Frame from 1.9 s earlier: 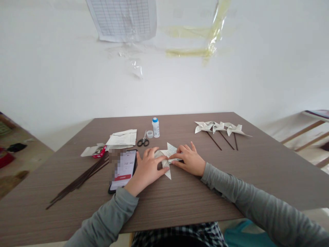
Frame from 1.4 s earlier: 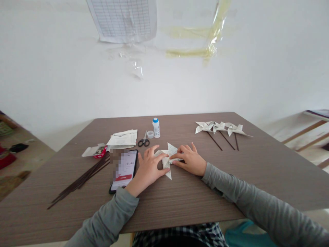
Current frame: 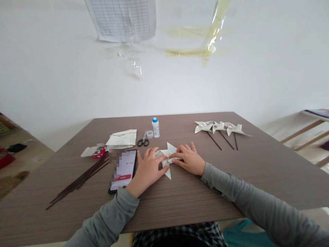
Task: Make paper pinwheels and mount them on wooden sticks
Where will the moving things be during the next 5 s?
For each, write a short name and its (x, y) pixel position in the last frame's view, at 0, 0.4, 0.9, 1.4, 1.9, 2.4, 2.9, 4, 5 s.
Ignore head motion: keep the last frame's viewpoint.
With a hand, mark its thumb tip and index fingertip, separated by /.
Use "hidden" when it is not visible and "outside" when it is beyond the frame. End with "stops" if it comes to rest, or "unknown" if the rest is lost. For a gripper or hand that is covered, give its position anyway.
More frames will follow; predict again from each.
left hand: (165, 166)/(167, 159) (165, 166)/(166, 158) (166, 166)/(168, 158) (166, 166)/(167, 158) (165, 166)/(167, 161) (165, 166)/(167, 161) (165, 167)/(167, 160) (164, 167)/(167, 159) (158, 157)/(161, 151)
right hand: (171, 161)/(168, 158) (171, 161)/(168, 159) (170, 162)/(168, 158) (170, 162)/(168, 158) (171, 162)/(168, 158) (170, 162)/(168, 159) (170, 162)/(168, 159) (170, 163)/(169, 158) (178, 159)/(173, 159)

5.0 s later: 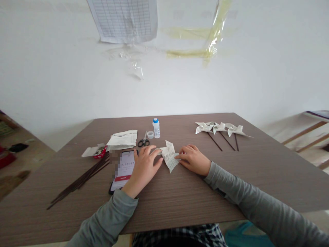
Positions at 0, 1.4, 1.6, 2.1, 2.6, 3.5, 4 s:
left hand: (158, 158)/(161, 152) (163, 166)/(167, 156) (164, 166)/(167, 157) (164, 166)/(167, 157) (164, 167)/(167, 157) (159, 166)/(162, 154) (156, 167)/(159, 154)
right hand: (179, 160)/(174, 159) (173, 157)/(170, 154) (174, 155)/(169, 152) (172, 156)/(169, 154) (172, 161)/(168, 158) (170, 130)/(169, 133) unknown

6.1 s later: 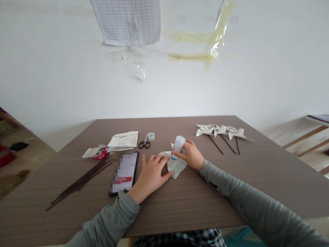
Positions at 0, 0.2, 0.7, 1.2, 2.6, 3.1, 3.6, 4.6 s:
glue bottle with blue top: (177, 148) (177, 148) (176, 149) (176, 148) (184, 142) (186, 136) (184, 138) (184, 138)
right hand: (171, 153)/(176, 152) (171, 154)/(176, 153) (171, 153)/(176, 153) (171, 153)/(176, 153) (183, 145)/(178, 135) (189, 143)/(182, 130) (187, 141)/(179, 137) (183, 143)/(184, 135)

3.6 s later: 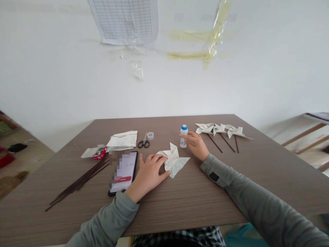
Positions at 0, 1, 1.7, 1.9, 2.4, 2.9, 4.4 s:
glue bottle with blue top: (184, 137) (183, 137) (171, 132) (167, 131) (158, 128) stops
left hand: (167, 171)/(169, 160) (164, 171)/(167, 160) (162, 171)/(165, 160) (161, 170)/(164, 160) (159, 170)/(162, 158) (160, 169)/(162, 159) (166, 170)/(167, 159)
right hand: (186, 140)/(178, 136) (183, 142)/(183, 134) (172, 138)/(171, 132) (168, 136)/(166, 129) (160, 133)/(158, 127) (158, 133)/(156, 126) (173, 172)/(174, 168)

